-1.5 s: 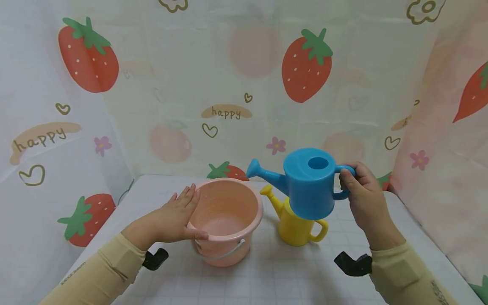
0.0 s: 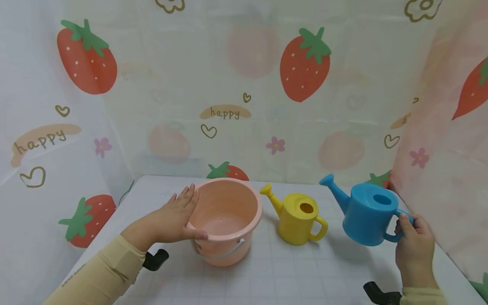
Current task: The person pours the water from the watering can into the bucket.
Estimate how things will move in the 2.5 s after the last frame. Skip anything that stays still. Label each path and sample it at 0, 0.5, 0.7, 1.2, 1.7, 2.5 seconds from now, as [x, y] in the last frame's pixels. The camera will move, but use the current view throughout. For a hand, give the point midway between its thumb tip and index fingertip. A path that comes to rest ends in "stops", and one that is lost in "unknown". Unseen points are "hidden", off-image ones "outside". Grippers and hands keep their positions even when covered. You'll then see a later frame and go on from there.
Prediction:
blue watering can: [369, 216] [370, 224] [368, 229] [365, 237] stops
right hand: [386, 209] [385, 220] [383, 223] [381, 231] [384, 235] [400, 216]

